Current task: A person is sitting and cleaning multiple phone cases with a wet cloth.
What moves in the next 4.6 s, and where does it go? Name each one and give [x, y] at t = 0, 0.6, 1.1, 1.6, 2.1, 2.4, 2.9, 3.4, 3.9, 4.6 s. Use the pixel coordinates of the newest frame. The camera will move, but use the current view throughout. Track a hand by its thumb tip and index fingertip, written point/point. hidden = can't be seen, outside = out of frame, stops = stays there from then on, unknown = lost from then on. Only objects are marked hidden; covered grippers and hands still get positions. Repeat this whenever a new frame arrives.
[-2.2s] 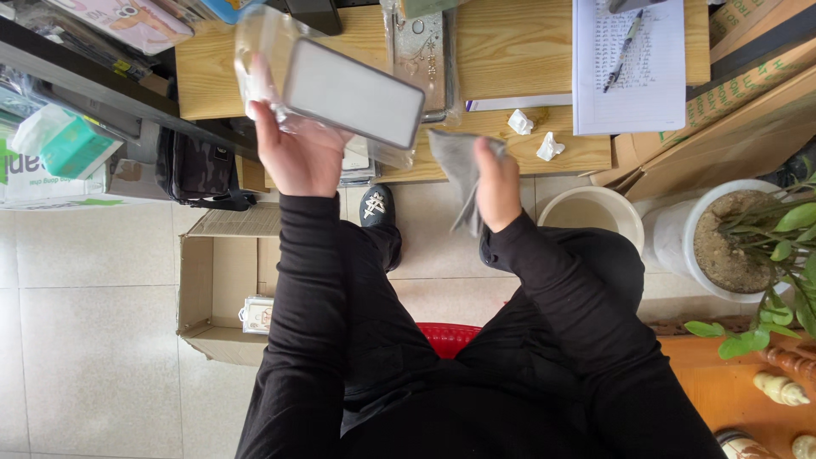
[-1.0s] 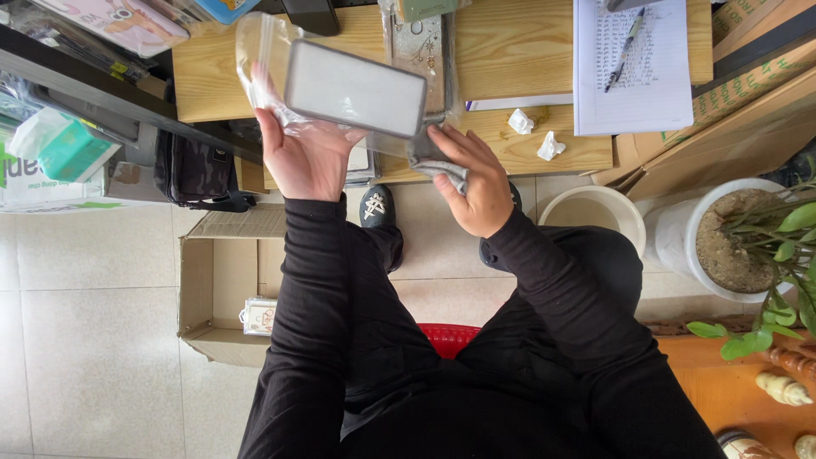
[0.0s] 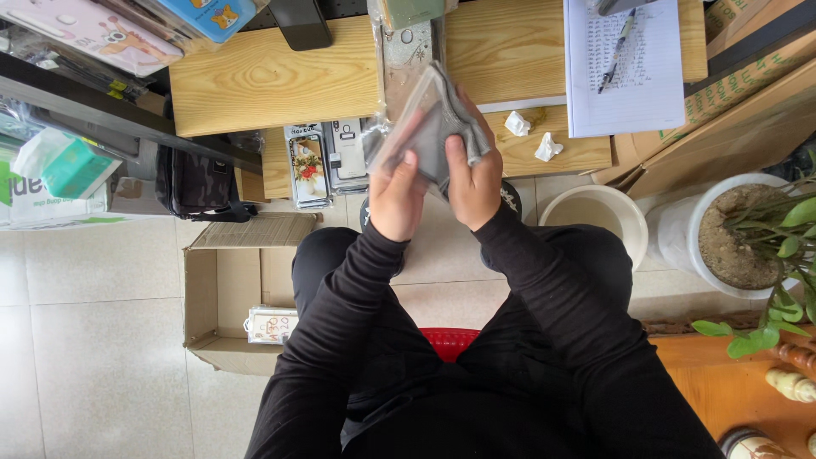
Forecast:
purple phone case in clear zip bag: [405, 128] [373, 114] [403, 111] [397, 117] [363, 104] [366, 109] [424, 127] [447, 184] [426, 193] [438, 203]
grey cleaning cloth: [446, 128] [460, 144] [483, 118] [475, 127] [425, 175] [479, 128] [424, 166] [447, 146] [447, 142] [470, 142]
left hand: [412, 153]/[416, 114] [301, 122]/[299, 89] [410, 145]/[405, 126] [401, 145]/[395, 128] [372, 135]/[366, 121] [349, 125]/[351, 114] [374, 144]/[417, 122] [450, 196]/[453, 148] [441, 184]/[450, 156] [442, 196]/[455, 161]
right hand: [453, 142]/[459, 102] [475, 127]/[465, 130] [487, 111]/[480, 108] [471, 131]/[461, 124] [435, 172]/[431, 173] [471, 163]/[465, 143] [401, 218]/[389, 165] [438, 192]/[427, 133] [439, 169]/[426, 132] [483, 127]/[461, 140]

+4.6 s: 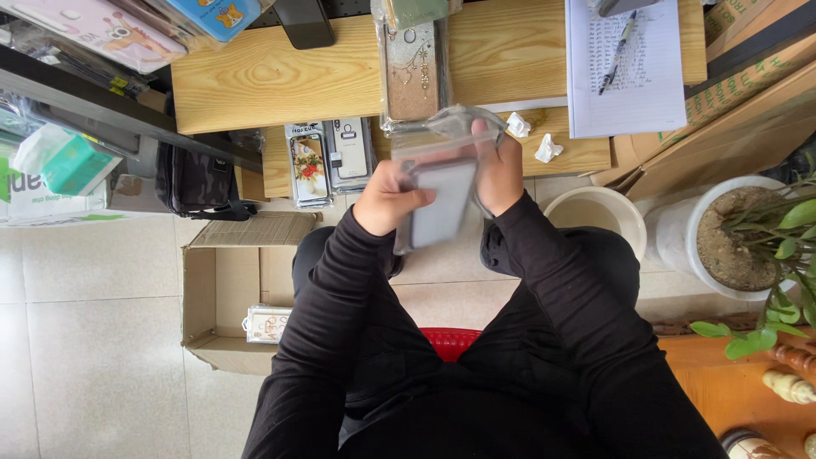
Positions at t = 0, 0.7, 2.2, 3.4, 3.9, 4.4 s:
purple phone case in clear zip bag: [440, 200] [430, 173] [336, 97] [349, 98] [398, 101] [341, 95]
grey cleaning cloth: [472, 140] [427, 142] [419, 170] [440, 158] [418, 145] [402, 171]
left hand: [444, 193]/[458, 158] [383, 126]/[422, 106] [313, 112]/[330, 89] [330, 126]/[329, 96] [358, 125]/[398, 106] [294, 112]/[320, 95]
right hand: [485, 125]/[463, 138] [402, 199]/[388, 151] [435, 187]/[419, 183] [460, 154]/[446, 156] [403, 205]/[385, 162] [402, 223]/[381, 196]

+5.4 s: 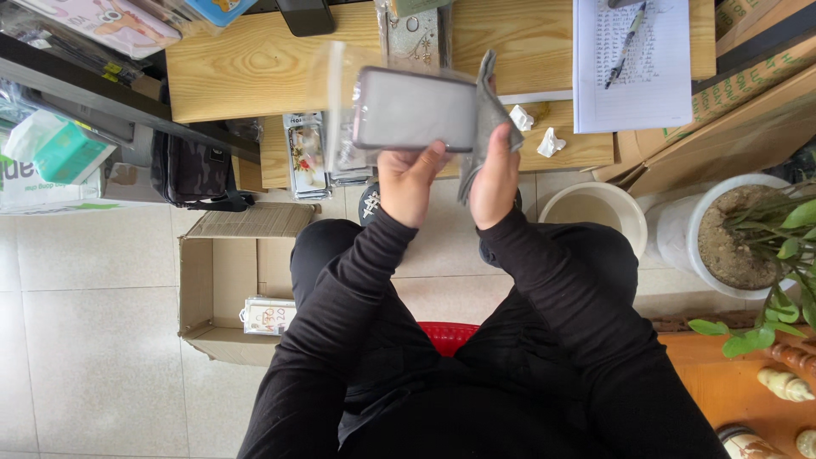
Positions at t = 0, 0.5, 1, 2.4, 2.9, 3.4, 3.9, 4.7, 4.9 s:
purple phone case in clear zip bag: [414, 111] [341, 86] [326, 86] [388, 137] [404, 125] [414, 109] [412, 55] [453, 208] [433, 269]
grey cleaning cloth: [487, 121] [417, 190] [531, 77] stops
stack of bagged phone cases: [416, 46] [416, 46] [416, 46] [416, 46] [416, 46] [416, 46] [416, 46] [437, 219] [410, 298]
left hand: [439, 149]/[444, 140] [375, 120]/[360, 104] [351, 124]/[336, 107] [375, 121]/[411, 105] [388, 120]/[385, 105] [401, 96]/[377, 83] [406, 45]/[373, 32] [460, 210]/[425, 179] [446, 282]/[405, 226]
right hand: [509, 131]/[490, 88] [436, 174]/[434, 183] [587, 68]/[547, 61] [414, 169]/[426, 145] [435, 141]/[442, 148] [456, 128]/[450, 123] [446, 61]/[448, 58] [460, 221]/[459, 206] [445, 297]/[447, 258]

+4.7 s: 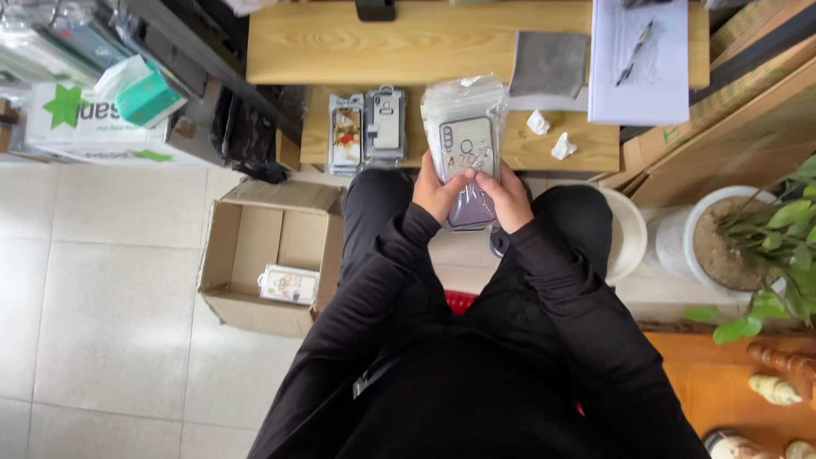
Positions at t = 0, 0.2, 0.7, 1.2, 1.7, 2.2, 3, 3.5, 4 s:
purple phone case in clear zip bag: [468, 171] [453, 214] [415, 259] [387, 305] [380, 320] [392, 294] [392, 297] [394, 296] [400, 298]
stack of bagged phone cases: [467, 156] [452, 199] [411, 263] [408, 327] [409, 338] [420, 312] [422, 313] [424, 314] [429, 314]
left hand: [474, 173]/[441, 150] [463, 228]/[426, 180] [426, 289]/[407, 247] [377, 282]/[422, 271] [385, 288]/[431, 287] [365, 264]/[393, 263] [364, 275]/[389, 276] [366, 276]/[391, 278] [365, 280]/[389, 284]
right hand: [476, 178]/[474, 167] [465, 232]/[467, 203] [411, 292]/[414, 274] [450, 342]/[446, 296] [448, 345]/[469, 301] [477, 329]/[453, 317] [467, 343]/[440, 332] [465, 355]/[448, 329] [437, 377]/[442, 329]

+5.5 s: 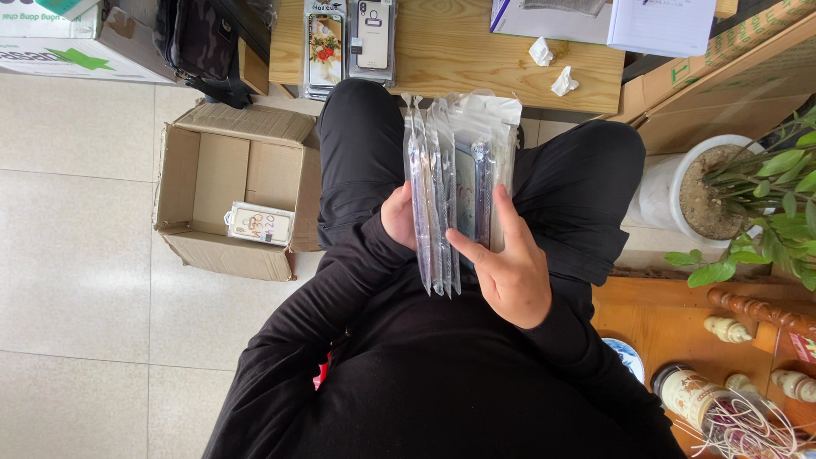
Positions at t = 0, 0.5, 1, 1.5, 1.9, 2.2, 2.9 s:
right hand: [487, 247]/[448, 240] [480, 246]/[456, 233] [458, 258]/[467, 224] [482, 250]/[462, 227] [484, 248]/[456, 228] [470, 254]/[460, 225] [474, 244]/[453, 222]

